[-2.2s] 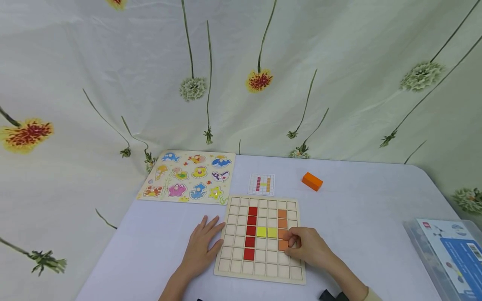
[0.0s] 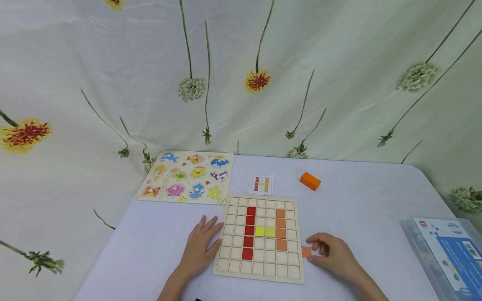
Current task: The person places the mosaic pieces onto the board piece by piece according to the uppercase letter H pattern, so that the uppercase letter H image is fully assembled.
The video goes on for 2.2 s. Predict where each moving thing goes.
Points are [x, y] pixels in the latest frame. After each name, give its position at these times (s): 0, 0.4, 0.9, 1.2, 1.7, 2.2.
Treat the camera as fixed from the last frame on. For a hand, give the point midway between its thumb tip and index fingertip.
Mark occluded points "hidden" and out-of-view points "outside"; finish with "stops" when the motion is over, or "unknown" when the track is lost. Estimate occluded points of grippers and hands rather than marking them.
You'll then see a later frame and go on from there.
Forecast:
orange square mosaic tile: [307, 252] [307, 251] [307, 250] [308, 249] [297, 249] hidden

